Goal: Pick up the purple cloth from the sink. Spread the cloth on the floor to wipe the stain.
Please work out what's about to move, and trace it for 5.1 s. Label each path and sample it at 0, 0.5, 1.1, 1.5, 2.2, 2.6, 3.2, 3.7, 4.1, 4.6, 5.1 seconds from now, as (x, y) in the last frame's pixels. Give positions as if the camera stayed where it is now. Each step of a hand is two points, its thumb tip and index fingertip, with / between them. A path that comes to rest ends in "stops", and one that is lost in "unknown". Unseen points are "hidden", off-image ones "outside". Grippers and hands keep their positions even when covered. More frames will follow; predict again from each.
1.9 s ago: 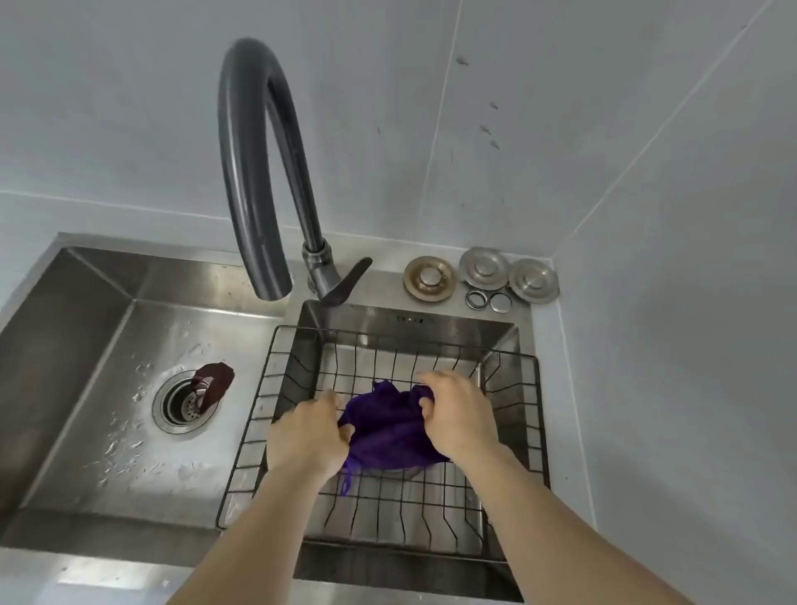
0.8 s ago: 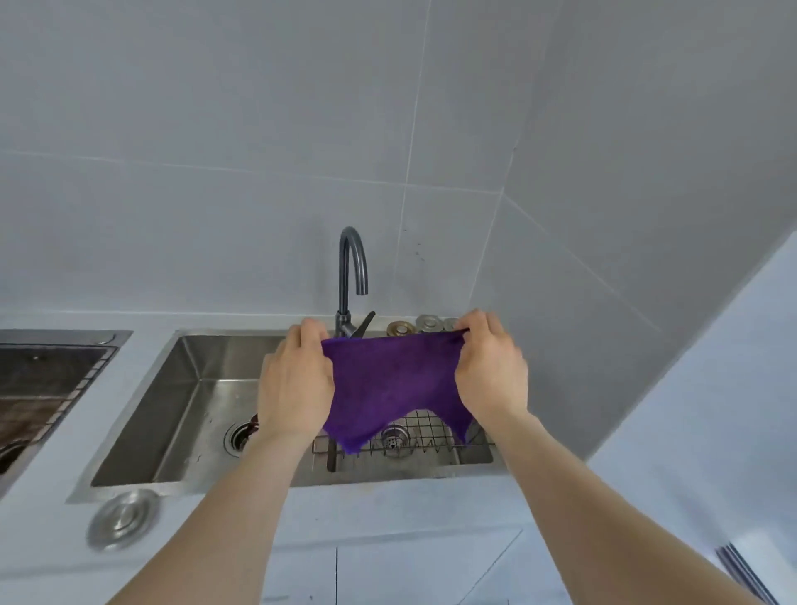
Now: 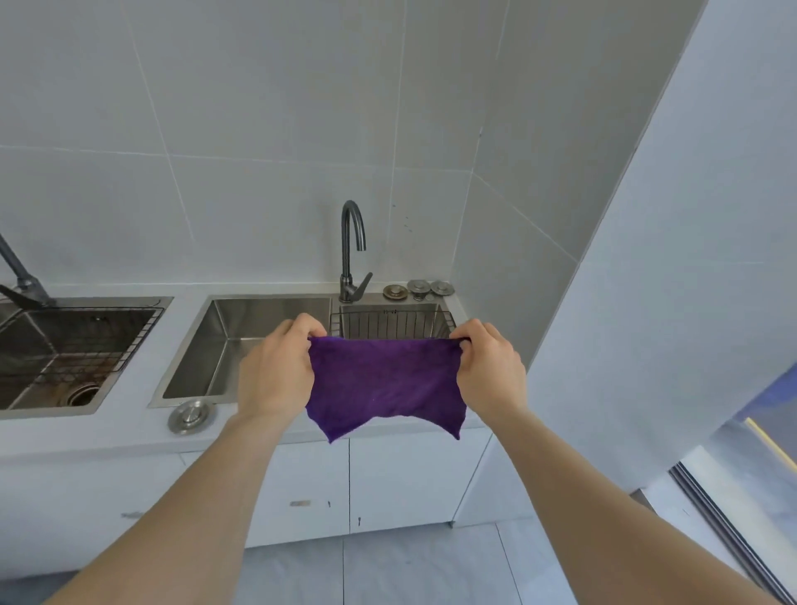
purple cloth: (385, 379) (443, 522) outside outside outside outside outside outside outside outside outside
left hand: (290, 346)/(315, 337) (352, 480)/(374, 469) outside outside outside outside outside stops
right hand: (478, 350)/(456, 339) (531, 476)/(508, 465) outside outside outside outside outside outside outside outside outside

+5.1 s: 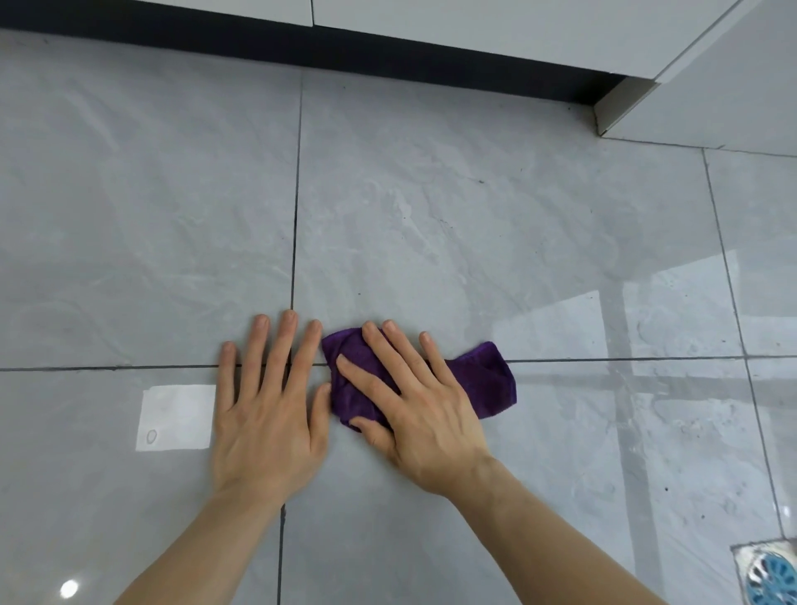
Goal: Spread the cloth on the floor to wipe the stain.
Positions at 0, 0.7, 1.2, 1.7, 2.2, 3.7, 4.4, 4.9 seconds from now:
purple cloth: (411, 379) (448, 341) (479, 401) (433, 458) (457, 412) (410, 315) (428, 397) (464, 382)
right hand: (355, 410)/(351, 352) (407, 339)/(422, 295) (447, 398)/(457, 358) (464, 397)/(460, 442) (437, 420)/(468, 361) (382, 316)/(381, 279) (418, 409)/(407, 370) (473, 439)/(467, 335)

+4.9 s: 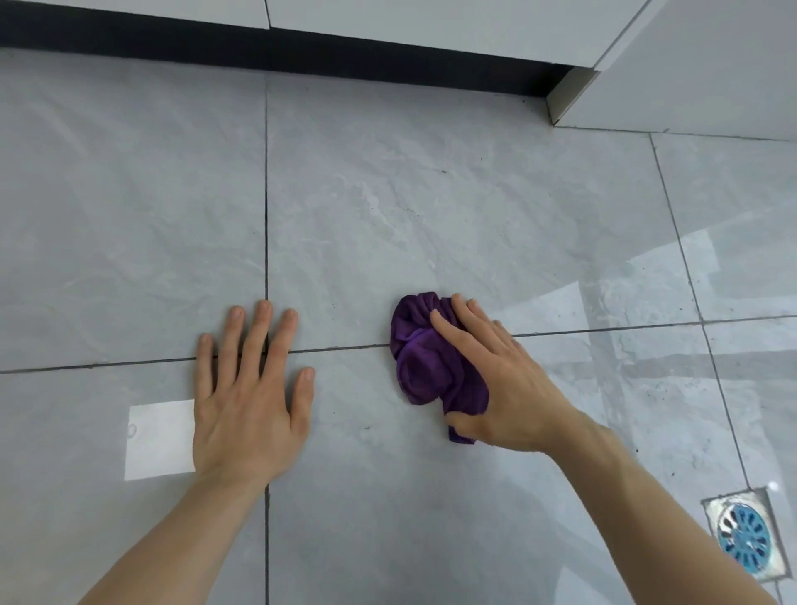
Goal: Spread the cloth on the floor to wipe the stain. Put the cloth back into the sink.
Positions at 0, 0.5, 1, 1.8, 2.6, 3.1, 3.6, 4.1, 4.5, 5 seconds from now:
purple cloth: (437, 358) (435, 340) (448, 381) (482, 310) (377, 418) (422, 333) (428, 338) (395, 400) (384, 528) hidden
left hand: (299, 369)/(278, 312) (299, 370)/(278, 313) (298, 369)/(278, 312) (299, 371)/(277, 315) (299, 371)/(278, 314) (298, 367)/(278, 312) (373, 360)/(366, 289) (354, 441)/(384, 391) (376, 564)/(378, 508) unknown
right hand: (449, 413)/(436, 313) (433, 342)/(459, 352) (437, 362)/(468, 343) (443, 306)/(455, 271) (336, 425)/(336, 383) (394, 344)/(438, 283) (420, 377)/(446, 310) (426, 435)/(401, 395) (410, 542)/(393, 495) unknown

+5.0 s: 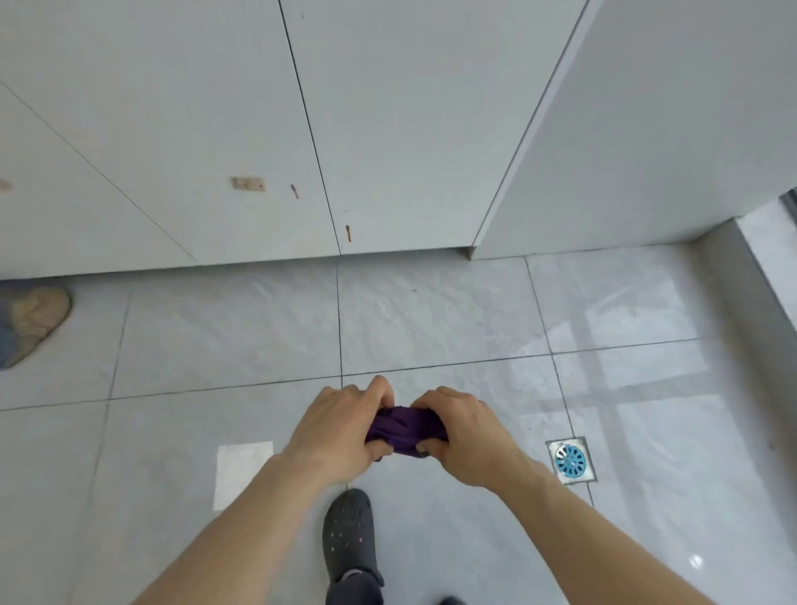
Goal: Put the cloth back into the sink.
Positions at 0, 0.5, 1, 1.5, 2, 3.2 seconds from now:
purple cloth: (403, 429) hidden hidden hidden hidden outside

